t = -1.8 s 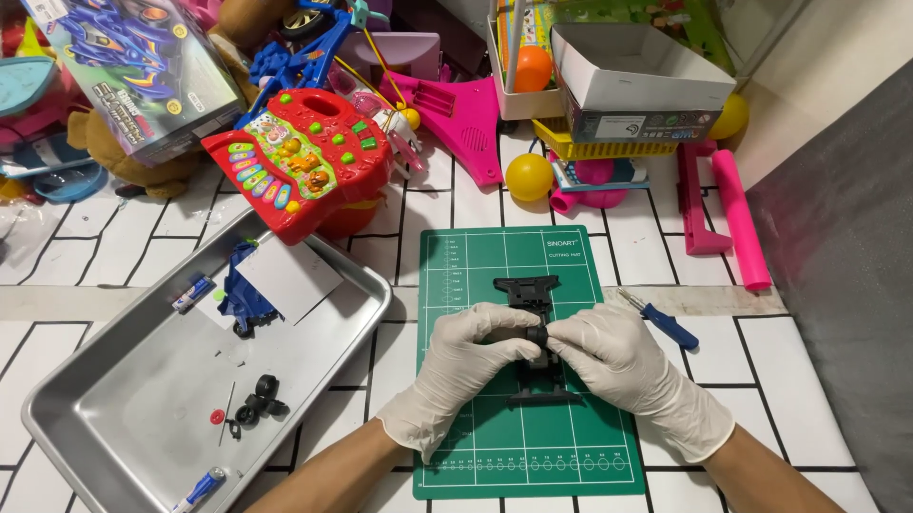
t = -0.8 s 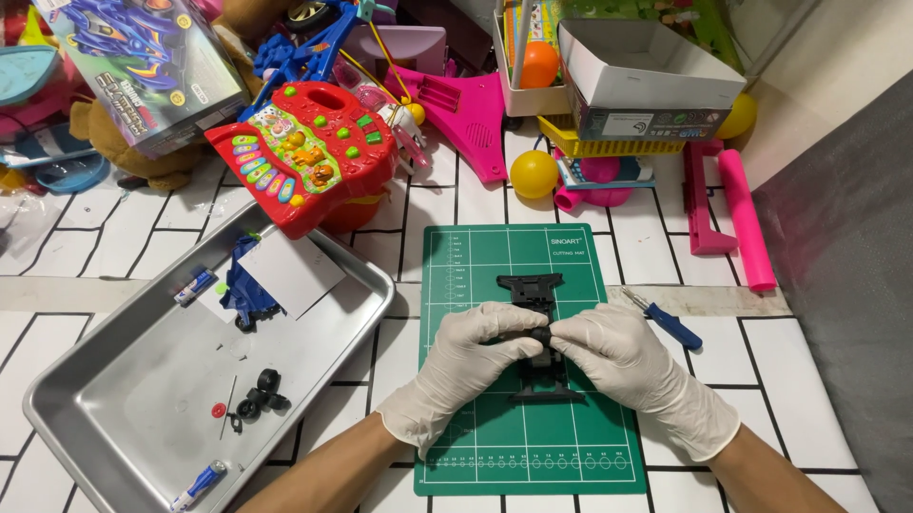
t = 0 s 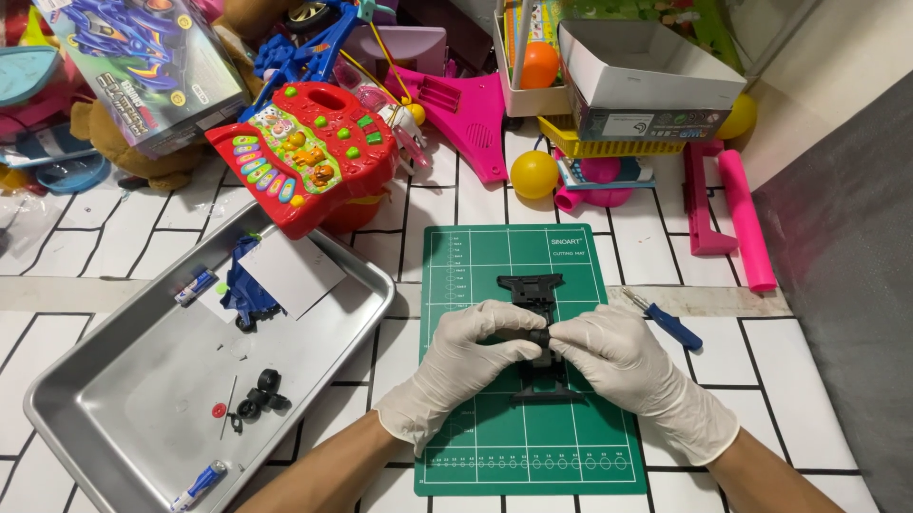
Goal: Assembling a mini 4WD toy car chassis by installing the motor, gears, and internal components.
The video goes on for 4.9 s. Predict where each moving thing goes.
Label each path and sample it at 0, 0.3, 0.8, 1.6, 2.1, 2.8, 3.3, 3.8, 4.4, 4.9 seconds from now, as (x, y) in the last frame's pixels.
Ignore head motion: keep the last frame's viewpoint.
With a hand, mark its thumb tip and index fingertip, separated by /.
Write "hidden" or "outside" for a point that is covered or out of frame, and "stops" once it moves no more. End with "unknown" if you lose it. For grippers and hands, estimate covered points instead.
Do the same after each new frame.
left hand: (546, 349)/(539, 317) (544, 350)/(537, 316) (543, 348)/(538, 318) (542, 351)/(538, 321) (543, 346)/(540, 326) (536, 361)/(527, 330) (537, 365)/(529, 331) (536, 367)/(527, 331) (540, 359)/(542, 334) (537, 362)/(537, 331)

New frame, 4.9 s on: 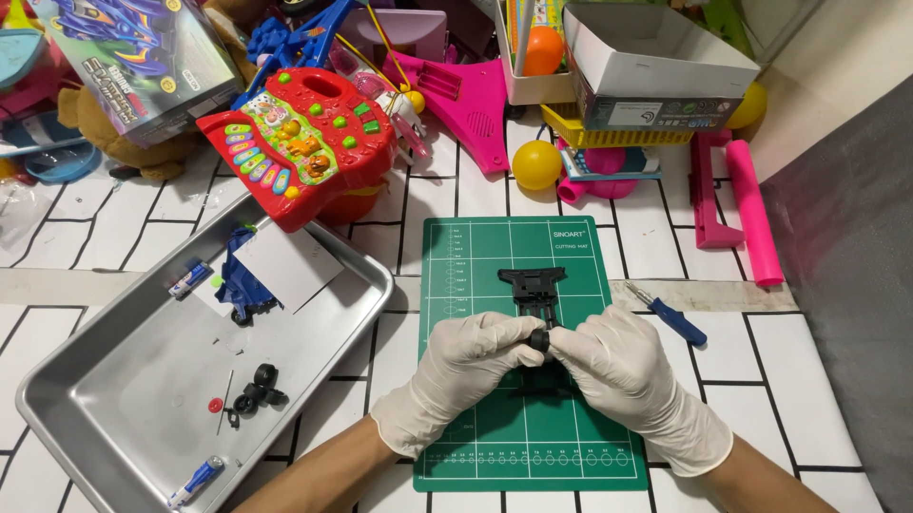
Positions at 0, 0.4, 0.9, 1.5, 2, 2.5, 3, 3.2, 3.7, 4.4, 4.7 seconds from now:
left hand: (538, 359)/(539, 327) (541, 358)/(541, 318) (539, 353)/(538, 327) (549, 355)/(535, 309) (546, 370)/(538, 335) (546, 380)/(539, 338) (544, 378)/(539, 330) (545, 339)/(546, 313) (535, 353)/(535, 333) (535, 357)/(535, 336) (532, 348)/(537, 338)

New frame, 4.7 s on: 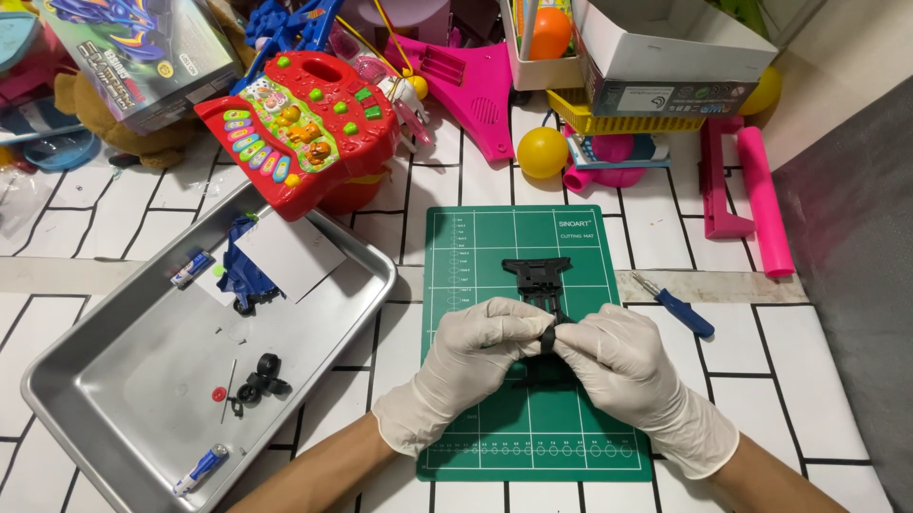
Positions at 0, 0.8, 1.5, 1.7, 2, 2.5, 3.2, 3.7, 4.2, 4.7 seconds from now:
black wheel with tire on axle: (548, 338) (543, 320) (559, 327) (574, 312) (589, 285) stops
thin metal axle: (228, 392) (228, 392) (228, 392) (228, 392) (226, 396) (221, 403) (215, 412) (357, 395) (547, 372) (554, 335)
left hand: (537, 340)/(543, 329) (545, 328)/(546, 295) (547, 351)/(545, 313) (495, 381)/(495, 343) (267, 350)/(269, 343) (234, 385)/(238, 365) (228, 385)/(236, 365) (257, 358)/(260, 331) (545, 386)/(540, 366) (310, 351)/(308, 331)
right hand: (554, 339)/(557, 335) (564, 323)/(557, 321) (581, 326)/(583, 320) (591, 314)/(593, 304) (603, 276)/(603, 281) (591, 284)/(589, 271) (594, 282)/(601, 246) (620, 282)/(628, 258) (539, 379)/(545, 358) (574, 338)/(562, 329)

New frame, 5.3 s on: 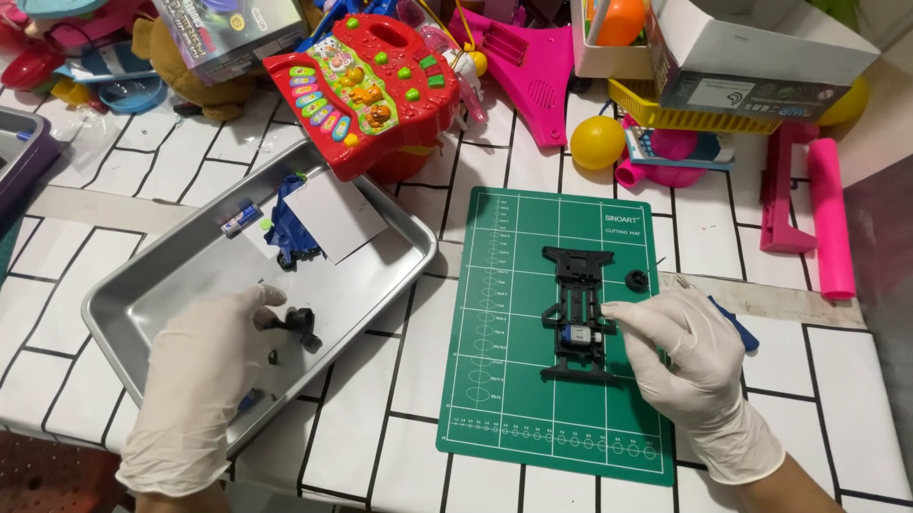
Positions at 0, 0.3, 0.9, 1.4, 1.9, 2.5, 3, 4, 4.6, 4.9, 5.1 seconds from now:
thin metal axle: (601, 313) (602, 308) (605, 288) (590, 304) (589, 304) (589, 305) (589, 320) hidden (591, 317) stops
black wheel hub: (268, 319) (365, 308) (578, 282) (581, 298) (581, 302) (582, 303) (578, 316) stops
left hand: (244, 363)/(285, 302) (430, 329)/(437, 299) (576, 291)/(577, 265) (585, 309)/(584, 275) (585, 313)/(587, 279) (583, 312)/(586, 279) (579, 325)/(588, 299) stops
right hand: (630, 313)/(614, 308) (619, 307)/(610, 301) (629, 297)/(613, 288) (605, 305)/(592, 299) (602, 308)/(592, 305) (599, 308)/(593, 305) (602, 330)/(585, 343) (615, 328)/(593, 310) (602, 325)/(584, 337) (595, 330)/(586, 317) (607, 328)/(594, 311)

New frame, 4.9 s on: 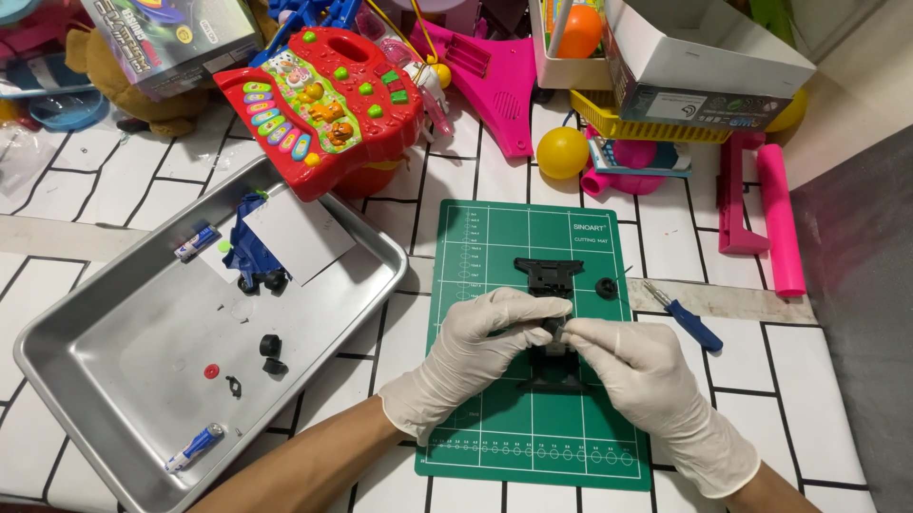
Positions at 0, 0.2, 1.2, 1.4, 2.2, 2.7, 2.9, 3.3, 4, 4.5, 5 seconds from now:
black wheel hub: (553, 326) (555, 328) (551, 331) (552, 334) (550, 338) (547, 339) (548, 340) (547, 341) (564, 349) (564, 332) (562, 330)
black rubber tire: (270, 345) (270, 345) (270, 345) (270, 345) (270, 345) (270, 345) (270, 345) (270, 345) (270, 345) (295, 334) (322, 322)
left hand: (551, 336)/(561, 306) (553, 339)/(561, 312) (555, 347)/(564, 313) (553, 350)/(560, 317) (558, 357)/(565, 321) (549, 366)/(555, 323) (554, 363)/(557, 332) (553, 372)/(559, 330) (569, 359)/(573, 321) (264, 351)/(275, 335) (337, 331)/(338, 295)
right hand: (573, 342)/(564, 329) (585, 341)/(571, 325) (573, 350)/(564, 337) (573, 343)/(567, 329) (571, 349)/(558, 353) (570, 347)/(561, 334) (581, 345)/(563, 334) (568, 352)/(562, 339) (579, 341)/(573, 336) (573, 338)/(571, 326) (572, 336)/(574, 322)

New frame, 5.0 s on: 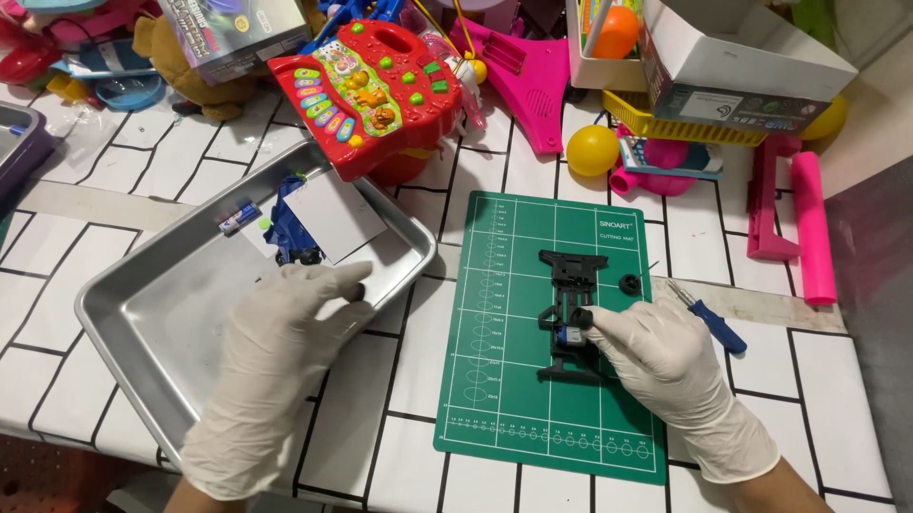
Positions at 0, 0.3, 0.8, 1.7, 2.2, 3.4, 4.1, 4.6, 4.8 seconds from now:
black rubber tire: (352, 292) (554, 312) (578, 311) (579, 326) (579, 330) (575, 328) stops
left hand: (364, 304)/(367, 269) (556, 323)/(556, 286) (581, 326)/(583, 288) (581, 342)/(582, 301) (583, 346)/(585, 305) (577, 342)/(576, 304) (573, 351)/(574, 312) (571, 354)/(572, 314) (574, 347)/(574, 304)
right hand: (590, 325)/(593, 310) (605, 316)/(590, 304) (601, 315)/(587, 306) (596, 324)/(585, 319) (598, 325)/(584, 319) (593, 325)/(575, 316) (592, 330)/(585, 322) stops

